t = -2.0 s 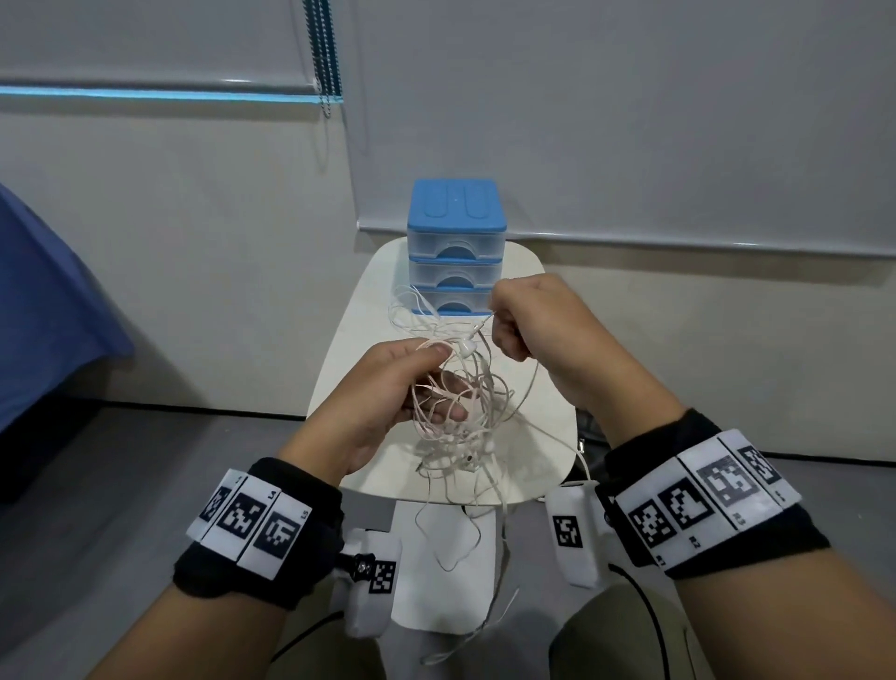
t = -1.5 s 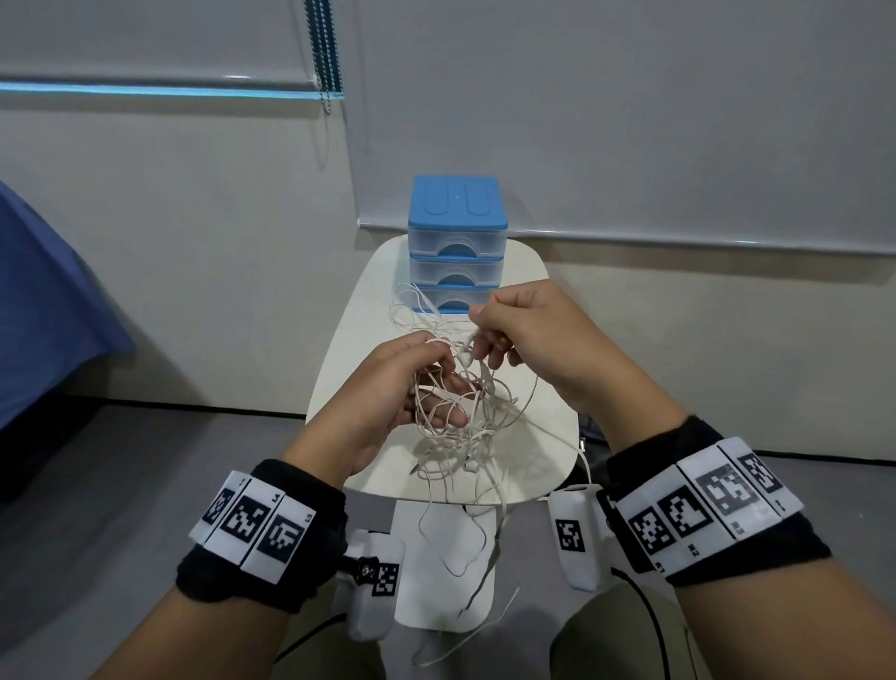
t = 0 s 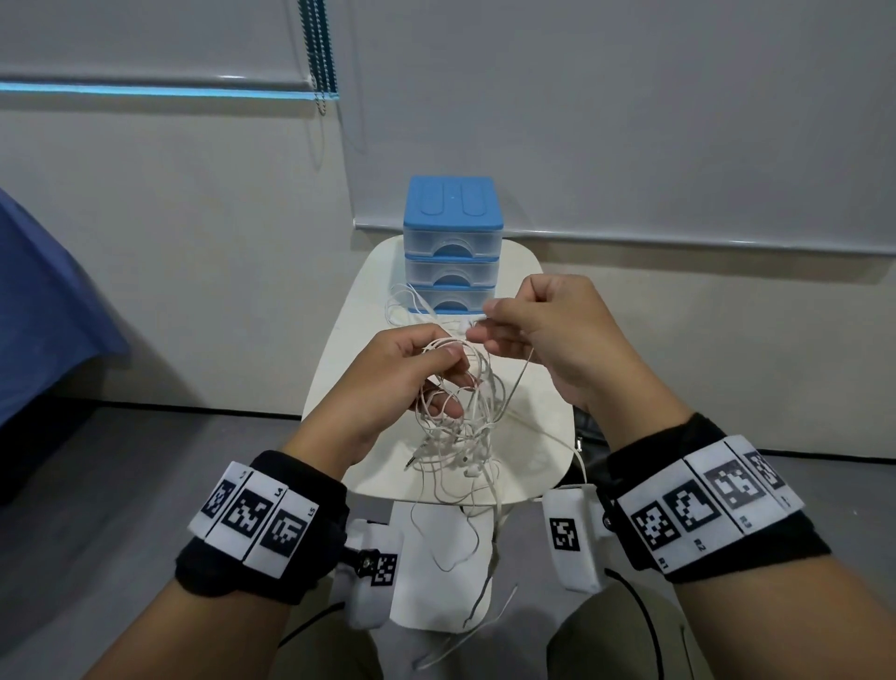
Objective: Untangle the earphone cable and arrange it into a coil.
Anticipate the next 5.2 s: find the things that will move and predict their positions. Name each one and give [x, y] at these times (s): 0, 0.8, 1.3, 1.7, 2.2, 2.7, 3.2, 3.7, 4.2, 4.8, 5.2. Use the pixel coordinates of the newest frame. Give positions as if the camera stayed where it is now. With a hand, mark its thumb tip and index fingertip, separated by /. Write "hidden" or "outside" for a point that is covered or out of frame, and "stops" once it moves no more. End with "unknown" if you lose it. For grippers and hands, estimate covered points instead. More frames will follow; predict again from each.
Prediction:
tangled bunch of white earphones: [456, 401] [438, 394] [416, 391] [407, 388] [412, 390] [412, 390] [418, 378] [421, 385] [402, 340] [418, 360] [412, 345]
white flat-cable earphone: hidden hidden hidden [489, 431] [543, 365] [562, 354] [552, 435] [532, 422] [608, 378] [539, 302] [529, 319]
left hand: [455, 350]/[464, 370] [408, 322]/[416, 339] [383, 332]/[389, 341] [423, 354]/[404, 345] [440, 386]/[432, 369] [423, 361]/[421, 362] [413, 337]/[422, 341] [418, 358]/[425, 359] [381, 300]/[392, 313] [461, 340]/[456, 342] [447, 324]/[445, 330]
right hand: [488, 309]/[522, 312] [485, 332]/[478, 350] [455, 443]/[473, 448] [490, 372]/[485, 387] [525, 314]/[521, 323] [562, 295]/[569, 302] [464, 362]/[466, 378] [449, 352]/[417, 345] [525, 308]/[535, 335] [492, 236]/[485, 265] [457, 264]/[468, 299]

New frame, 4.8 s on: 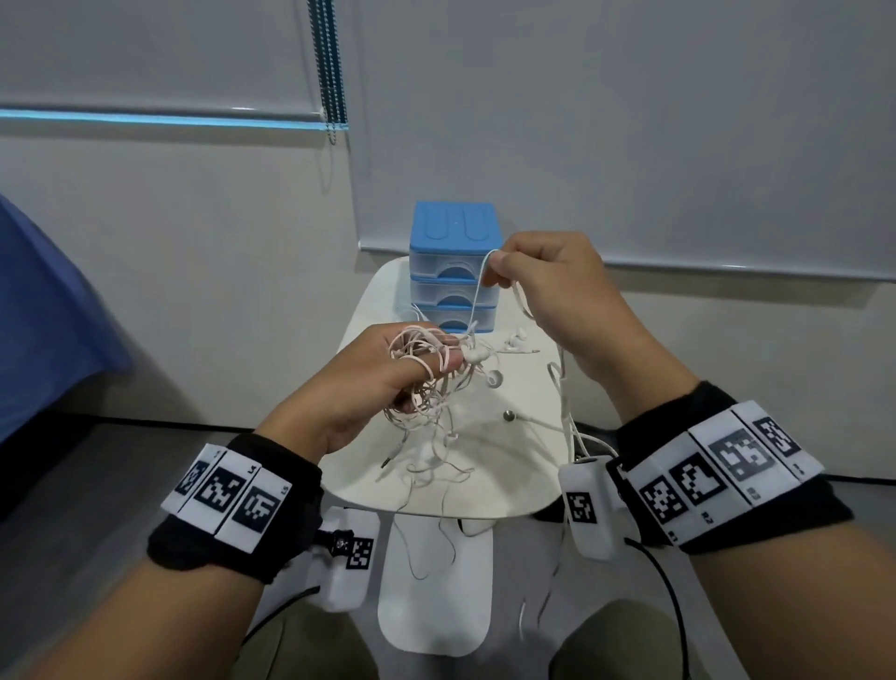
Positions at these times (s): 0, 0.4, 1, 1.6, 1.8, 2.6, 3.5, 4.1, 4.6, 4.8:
tangled bunch of white earphones: [424, 376] [411, 362] [430, 354] [424, 363] [424, 360] [419, 360] [430, 354] [421, 395] [429, 478] [429, 478]
white flat-cable earphone: [539, 322] [530, 338] [514, 312] [506, 304] [507, 300] [501, 363] [527, 357] [547, 344] [534, 331] [533, 320]
left hand: [466, 358]/[461, 359] [452, 342]/[451, 348] [461, 346]/[474, 302] [451, 323]/[455, 336] [447, 329]/[452, 339] [435, 333]/[443, 332] [452, 344]/[458, 326] [420, 402]/[438, 368] [486, 361]/[486, 344] [553, 416]/[541, 411]
right hand: [495, 261]/[489, 287] [463, 286]/[472, 318] [482, 294]/[492, 317] [469, 293]/[469, 313] [481, 295]/[480, 318] [464, 340]/[467, 345] [488, 334]/[487, 327] [494, 275]/[493, 277] [498, 266]/[489, 246] [510, 242]/[502, 220]

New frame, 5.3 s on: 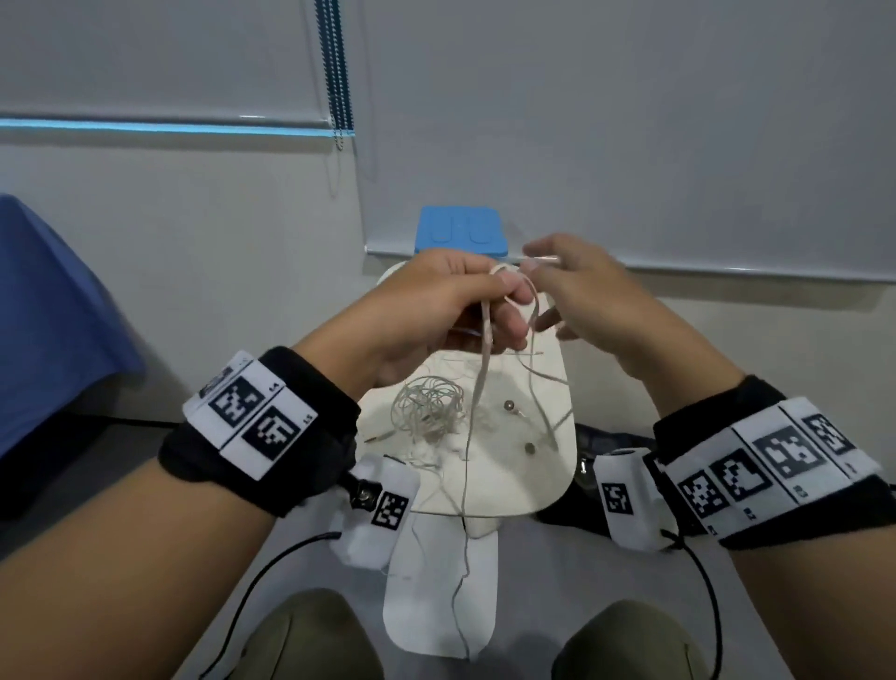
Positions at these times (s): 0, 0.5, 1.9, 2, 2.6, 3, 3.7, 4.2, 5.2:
white flat-cable earphone: [490, 322] [525, 232] [576, 247] [573, 259] [549, 237] [521, 259] [470, 179] [458, 337] [460, 368]
left hand: [512, 274]/[525, 298] [510, 161]/[569, 122] [571, 330]/[583, 357] [536, 320]/[539, 360] [522, 154]/[532, 213] [526, 84]/[556, 127] [393, 235]/[401, 216] [386, 358]/[391, 349] [428, 404]/[434, 392]
right hand: [528, 259]/[522, 254] [499, 247]/[503, 259] [610, 62]/[603, 76] [651, 97]/[649, 102] [583, 341]/[588, 362] [451, 342]/[440, 331] [539, 228]/[535, 247] [513, 384]/[516, 366] [494, 413]/[495, 396]

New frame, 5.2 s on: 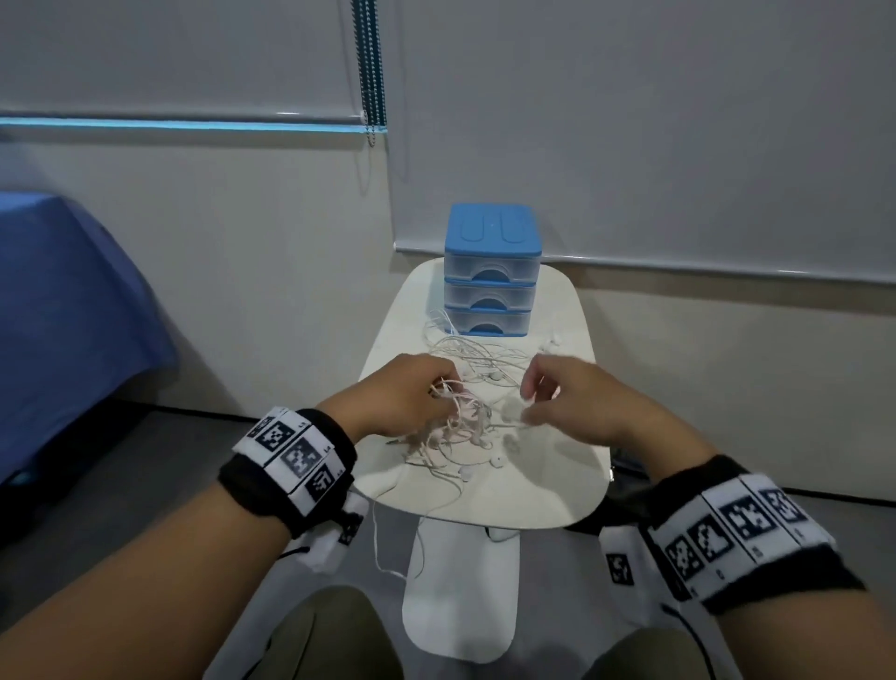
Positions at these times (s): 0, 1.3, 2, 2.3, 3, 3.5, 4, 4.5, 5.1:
tangled bunch of white earphones: [454, 418] [468, 523] [487, 495] [469, 546] [492, 544] hidden [513, 560] [503, 525] [497, 488]
left hand: [454, 407]/[460, 395] [441, 380]/[461, 361] [427, 387]/[454, 360] [427, 382]/[468, 395] [469, 417]/[473, 414] [486, 400]/[485, 407] [511, 426]/[503, 382] [453, 448]/[497, 389] [477, 444]/[464, 427]
right hand: [522, 419]/[523, 401] [488, 456]/[482, 430] [489, 453]/[474, 444] [542, 398]/[533, 409] [536, 418]/[531, 416] [508, 402]/[504, 396] [571, 291]/[583, 297] [614, 319]/[628, 329] [529, 500]/[545, 506]

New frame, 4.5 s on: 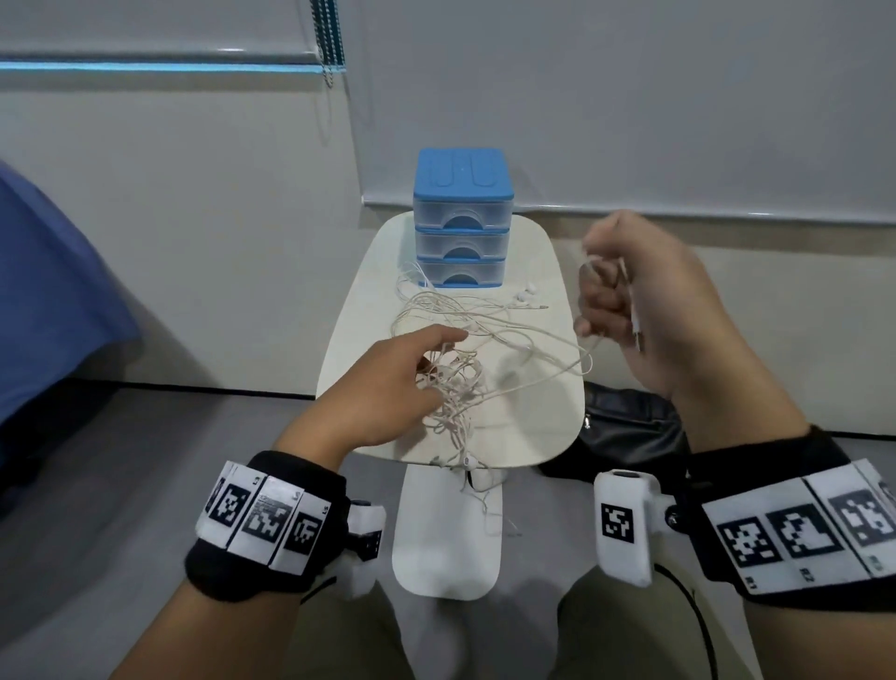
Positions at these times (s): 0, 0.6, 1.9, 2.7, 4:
tangled bunch of white earphones: [451, 387] [442, 385] [448, 348] [456, 338] [434, 343]
left hand: [429, 395]/[471, 334] [453, 390]/[439, 374] [442, 336]/[437, 312] [446, 361]/[454, 328] [428, 348]/[436, 333]
right hand: [584, 252]/[599, 260] [505, 438]/[521, 443] [477, 391]/[474, 405] [470, 368]/[504, 344] [466, 307]/[479, 338]

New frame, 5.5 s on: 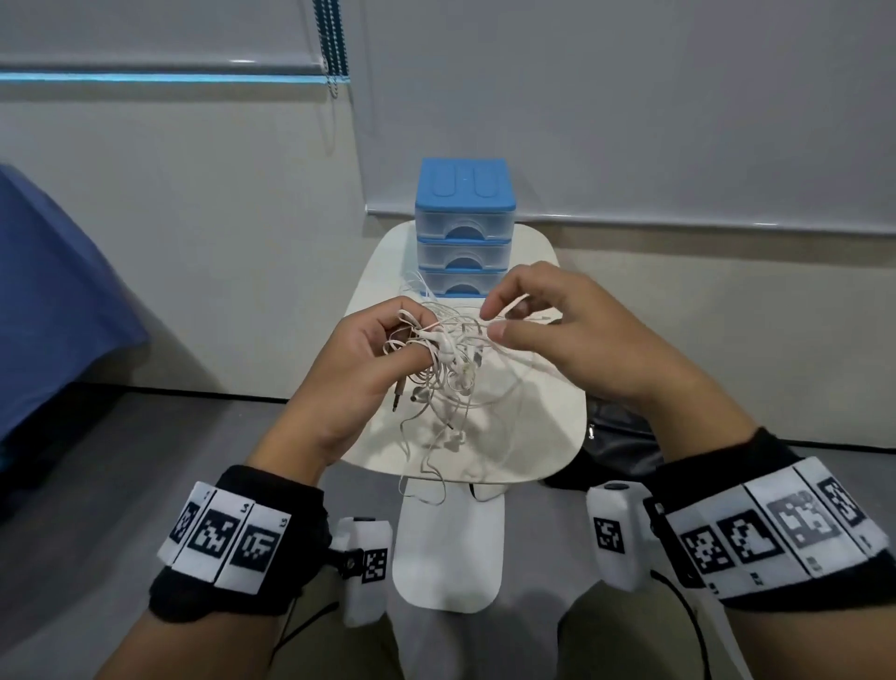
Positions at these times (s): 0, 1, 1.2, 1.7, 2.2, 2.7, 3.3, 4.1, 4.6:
tangled bunch of white earphones: [440, 359] [452, 378] [447, 376] [454, 375] [464, 371] [450, 373] [462, 371] [429, 348] [446, 320]
left hand: [440, 361]/[441, 339] [447, 378]/[455, 362] [437, 377]/[448, 348] [453, 376]/[465, 274] [469, 369]/[475, 293] [455, 349]/[453, 315] [455, 349]/[480, 333] [451, 289]/[441, 337] [459, 306]/[457, 332]
right hand: [487, 332]/[490, 325] [517, 371]/[494, 354] [493, 369]/[501, 386] [509, 361]/[518, 376] [488, 357]/[493, 336] [464, 404]/[455, 416] [510, 319]/[513, 349] [550, 225]/[563, 279] [461, 290]/[482, 346]

